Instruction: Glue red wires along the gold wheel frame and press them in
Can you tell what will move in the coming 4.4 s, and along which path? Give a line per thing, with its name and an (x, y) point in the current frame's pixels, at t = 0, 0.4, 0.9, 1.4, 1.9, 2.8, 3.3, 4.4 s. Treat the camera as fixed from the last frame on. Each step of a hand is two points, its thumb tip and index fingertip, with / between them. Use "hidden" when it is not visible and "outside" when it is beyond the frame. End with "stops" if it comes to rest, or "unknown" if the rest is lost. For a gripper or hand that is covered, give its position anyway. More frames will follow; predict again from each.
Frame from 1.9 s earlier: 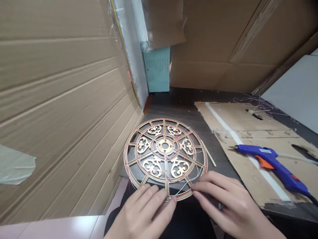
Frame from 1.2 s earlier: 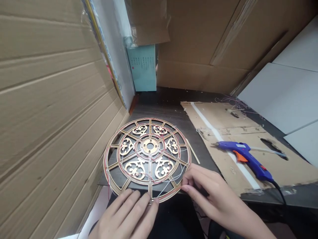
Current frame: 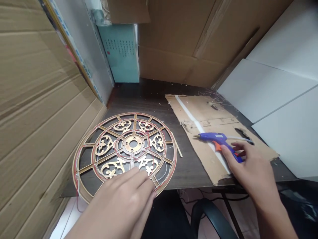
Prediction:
blue hot glue gun: (222, 143) (220, 141) (218, 163) (208, 166) (202, 169) (201, 174) (202, 175) (203, 182)
left hand: (148, 186)/(148, 200) (149, 177)/(154, 179) (151, 173)/(158, 174) (149, 167)/(153, 170) stops
right hand: (222, 146)/(231, 146) (210, 145)/(220, 145) (211, 169)/(226, 160) (200, 167)/(220, 162) (198, 170)/(215, 166) (201, 176)/(214, 183) (205, 179)/(214, 185) (202, 185)/(214, 187)

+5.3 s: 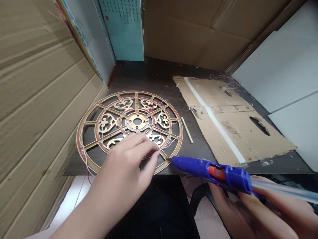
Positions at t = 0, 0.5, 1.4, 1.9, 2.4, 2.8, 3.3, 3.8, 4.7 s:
gold ornamental wheel frame with wires: (136, 126) (136, 126) (135, 125) (134, 125) (135, 125) (136, 124) (136, 125) (138, 122) (140, 121)
blue hot glue gun: (218, 173) (219, 171) (242, 129) (241, 126) stops
left hand: (156, 151)/(160, 155) (157, 151)/(160, 155) (157, 151)/(159, 157) (157, 155)/(158, 154) (150, 152)/(157, 151) (146, 179)/(153, 175) (154, 174)/(158, 168) (138, 175)/(154, 172) (132, 176)/(154, 166)
right hand: (216, 179)/(232, 197) (211, 169)/(232, 189) (231, 138)/(253, 128) (206, 143)/(203, 143) (172, 151)/(164, 151) (169, 156)/(162, 155) (168, 159)/(163, 160) (172, 170)/(166, 169) (173, 165)/(170, 168)

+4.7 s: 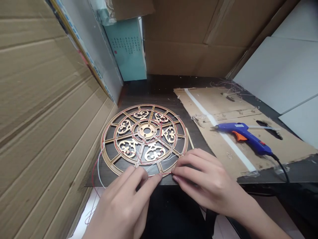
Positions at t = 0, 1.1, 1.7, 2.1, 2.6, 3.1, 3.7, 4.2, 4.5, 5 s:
gold ornamental wheel frame with wires: (147, 135) (150, 136) (152, 137) stops
left hand: (142, 186)/(162, 176) (147, 184)/(156, 186) (143, 188)/(154, 189) (141, 203)/(157, 189) (142, 200)/(157, 188) (141, 201)/(157, 189) (141, 200)/(157, 188) (144, 196)/(158, 185) stops
right hand: (179, 174)/(176, 177) (175, 177)/(171, 179) (171, 177)/(166, 177) (173, 178)/(168, 182) (173, 178)/(169, 181) (175, 175)/(170, 179) (177, 175)/(172, 180) (176, 174)/(173, 180) (175, 179)/(173, 183) (174, 181)/(170, 183)

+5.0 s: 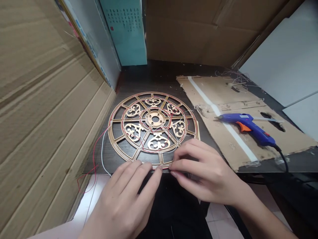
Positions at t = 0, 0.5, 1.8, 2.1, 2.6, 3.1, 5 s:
thin wooden stick: (199, 132) (199, 132) (199, 132) (199, 132) (199, 132) (199, 132) (205, 152)
left hand: (142, 182)/(160, 172) (147, 181)/(160, 171) (148, 181)/(160, 171) (148, 183)/(161, 172) (147, 187)/(160, 172) (152, 189)/(162, 173) (150, 184)/(157, 170)
right hand: (175, 169)/(171, 171) (175, 168)/(173, 170) (176, 168)/(173, 172) (175, 173)/(173, 176) (174, 175)/(172, 175) (175, 175)/(172, 175) (214, 148)/(201, 148)

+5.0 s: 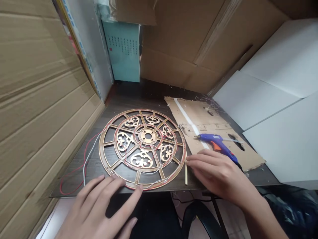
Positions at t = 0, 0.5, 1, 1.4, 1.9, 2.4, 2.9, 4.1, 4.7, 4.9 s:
thin wooden stick: (186, 170) (191, 185) (161, 169) (146, 178) (148, 181) (151, 178) (151, 175) stops
left hand: (132, 206)/(141, 189) (134, 212)/(144, 189) (133, 216)/(143, 191) (133, 216)/(144, 188) (134, 219)/(142, 191) (134, 218)/(143, 191) (133, 218)/(143, 191) (135, 221)/(143, 192) (129, 217)/(135, 188) (130, 216)/(133, 187)
right hand: (194, 166)/(183, 165) (201, 192)/(190, 188) (160, 170)/(155, 175) (140, 180)/(141, 182) (136, 185)/(138, 190) (137, 184)/(141, 189) (139, 181)/(141, 188) stops

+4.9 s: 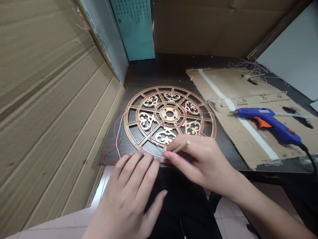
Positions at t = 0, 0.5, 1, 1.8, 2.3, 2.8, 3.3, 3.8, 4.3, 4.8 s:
thin wooden stick: (177, 149) (177, 150) (176, 148) (175, 144) (178, 143) (176, 147) (182, 146) (181, 146) (181, 147) (189, 142)
left hand: (161, 185)/(161, 161) (155, 182)/(157, 160) (157, 182)/(160, 161) (158, 183)/(160, 162) (157, 183)/(160, 162) (157, 183)/(160, 163) (157, 183)/(160, 162) (156, 183)/(160, 161) (154, 183)/(159, 162) (156, 181)/(161, 160)
right hand: (164, 154)/(170, 162) (165, 155)/(170, 161) (165, 152)/(170, 160) (165, 147)/(169, 156) (168, 145)/(174, 156) (167, 151)/(171, 159) (169, 149)/(175, 163) (169, 149)/(173, 160) (169, 149)/(174, 159) (173, 144)/(178, 157)

